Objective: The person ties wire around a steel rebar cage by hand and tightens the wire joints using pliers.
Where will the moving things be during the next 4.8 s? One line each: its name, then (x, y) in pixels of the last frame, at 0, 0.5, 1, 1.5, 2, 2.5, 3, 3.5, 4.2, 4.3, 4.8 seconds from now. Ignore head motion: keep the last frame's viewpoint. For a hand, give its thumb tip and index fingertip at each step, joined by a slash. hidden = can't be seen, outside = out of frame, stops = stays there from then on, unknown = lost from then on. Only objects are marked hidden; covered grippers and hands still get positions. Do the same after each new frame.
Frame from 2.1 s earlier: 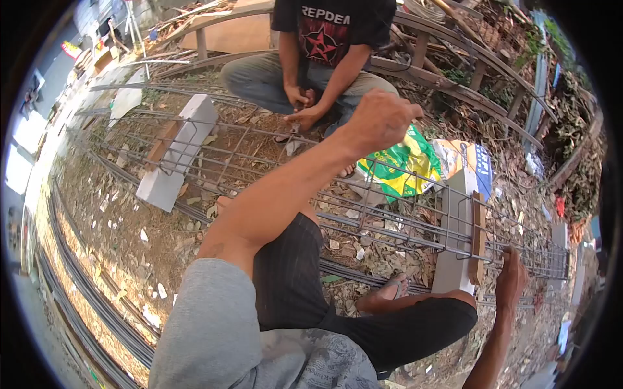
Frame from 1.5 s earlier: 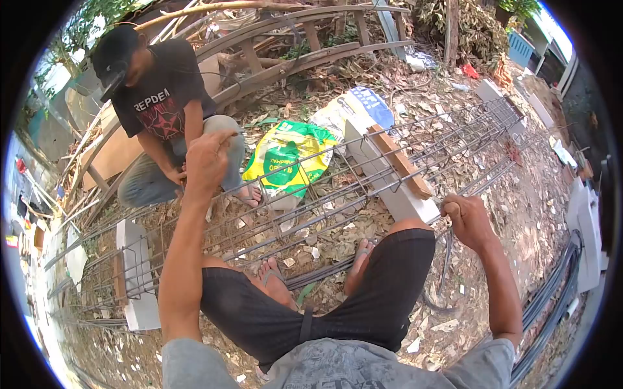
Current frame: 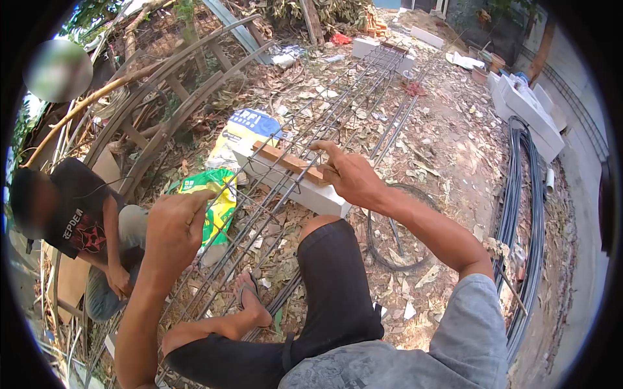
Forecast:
thin tie wire: (261, 167) (240, 186) (218, 174) (227, 161) (225, 179) stops
left hand: (201, 208)/(208, 196) (224, 206)/(232, 194) (206, 183)/(216, 173) (210, 187)/(213, 186) (223, 183)/(228, 188) (224, 180)/(228, 185) (227, 182)/(230, 186) (228, 183)/(232, 184) (226, 182)/(231, 186) stops
right hand: (325, 175)/(318, 154) (277, 189)/(251, 176) (238, 173)/(225, 173) (251, 138)/(248, 137) (226, 167)/(227, 171) (224, 175)/(227, 175) (224, 174)/(227, 173) (231, 185)/(227, 181) (230, 177)/(226, 178) (230, 177)/(227, 178) (226, 175)/(227, 176)

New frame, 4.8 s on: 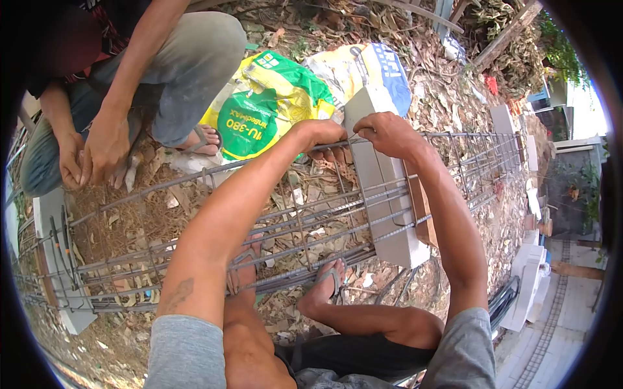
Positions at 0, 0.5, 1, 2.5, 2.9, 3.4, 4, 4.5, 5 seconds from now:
thin tie wire: (351, 137) (348, 135) (367, 134) (356, 126) (355, 127) (355, 128) (348, 138) (348, 151) (347, 148)
left hand: (345, 141)/(346, 153) (348, 139)/(344, 151) (347, 137)/(343, 147) stops
right hand: (362, 133)/(358, 132) (363, 124)/(360, 126) (392, 130)/(399, 127) (384, 120)/(369, 110) (378, 122)/(369, 118) (377, 120)/(371, 119) (363, 132)/(360, 131) (350, 182)/(350, 183) (336, 179)/(336, 178)

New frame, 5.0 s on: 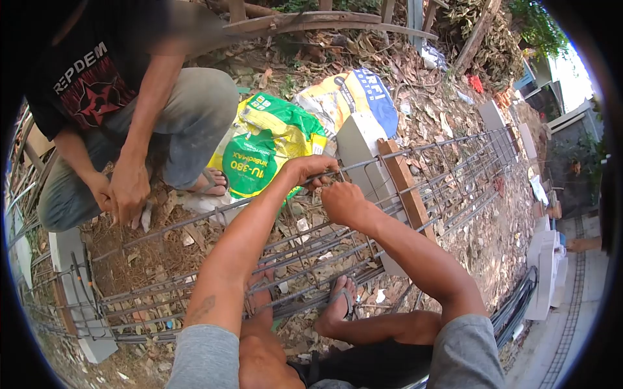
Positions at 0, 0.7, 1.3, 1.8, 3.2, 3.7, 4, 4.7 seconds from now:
thin tie wire: (339, 175) (323, 179) (325, 177) (326, 177) (324, 176) stops
left hand: (337, 168)/(332, 174) (326, 173)/(321, 179) (327, 168)/(321, 170) (326, 166)/(324, 167) (326, 173)/(327, 163) (315, 165)/(322, 153) (320, 166)/(326, 156) (325, 163)/(320, 160)
right hand: (333, 205)/(332, 204) (304, 203)/(313, 184) (301, 204)/(317, 188) (301, 204)/(320, 186) (301, 200)/(314, 185) (310, 204)/(316, 198) (310, 201)/(312, 197) (305, 206)/(314, 201)

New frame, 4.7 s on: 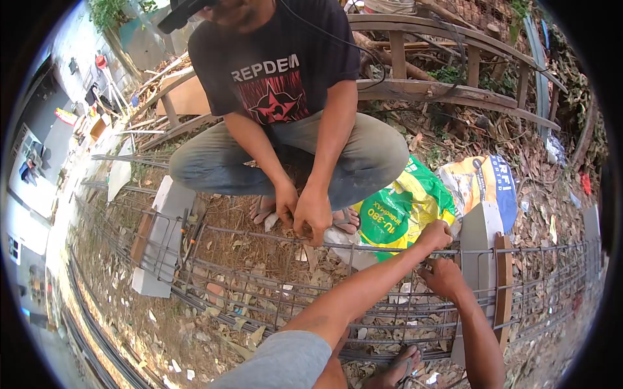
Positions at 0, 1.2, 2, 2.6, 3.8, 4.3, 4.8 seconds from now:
thin tie wire: (444, 249) (448, 233) (464, 231) (461, 249) (460, 249) (452, 242) (458, 247)
left hand: (450, 241)/(447, 237) (439, 222)/(437, 223) (461, 232)/(471, 219) (455, 254)/(457, 248) (455, 253)/(456, 246) (449, 246)/(448, 237) (456, 253)/(454, 245)
right hand: (423, 272)/(430, 271) (456, 236)/(460, 238) (465, 231)/(463, 227) (478, 243)/(486, 218) (524, 321)/(517, 324) outside outside

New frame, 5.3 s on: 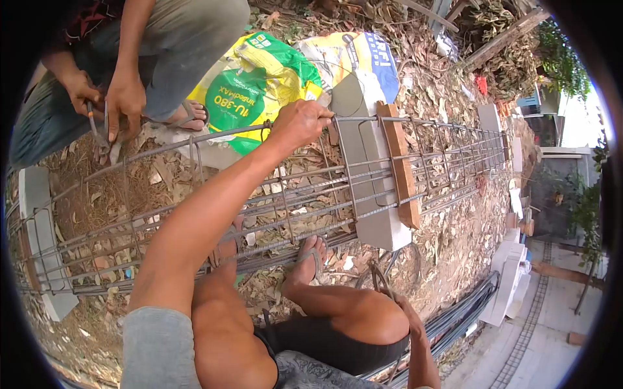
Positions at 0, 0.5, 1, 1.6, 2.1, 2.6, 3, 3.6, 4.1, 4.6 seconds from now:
rusty long-handled pliers: (383, 283) (381, 94) (368, 89) (366, 100) (368, 111) (371, 109) (371, 102) (365, 94) (361, 89) (367, 93)
right hand: (382, 300)/(383, 288) (416, 91)/(377, 77) (389, 81)/(359, 79) (378, 89)/(379, 82) (386, 113)/(388, 98) (386, 125)/(384, 101) (390, 100)/(396, 83) (370, 93)/(401, 94) (379, 78)/(358, 60) (383, 93)/(391, 79)

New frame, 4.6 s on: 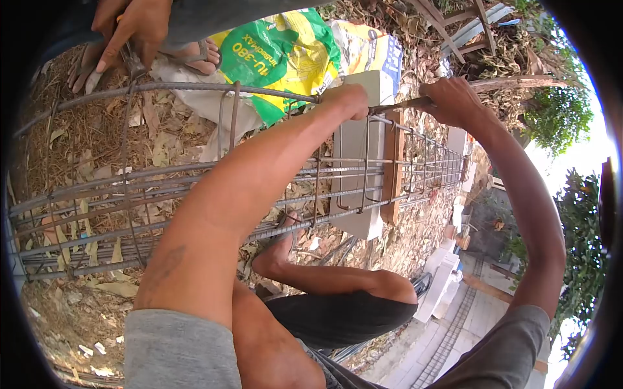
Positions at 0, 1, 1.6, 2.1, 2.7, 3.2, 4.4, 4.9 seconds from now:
rusty long-handled pliers: (405, 105) (407, 108) (410, 106) (405, 107) (407, 112) (409, 115) (397, 127) (398, 130)
left hand: (352, 113)/(354, 109) (369, 87)/(364, 91) (381, 74)/(388, 74) (338, 102)/(337, 105) (341, 99)/(337, 100) (348, 93)/(334, 95) (354, 107)/(333, 102) (354, 97)/(339, 101)
right hand: (424, 113)/(434, 105) (426, 115)/(426, 94) (425, 107)/(437, 97) (433, 114)/(432, 98) (423, 120)/(436, 121) (421, 119)/(441, 129) (418, 142)/(410, 135) (424, 142)/(416, 131)

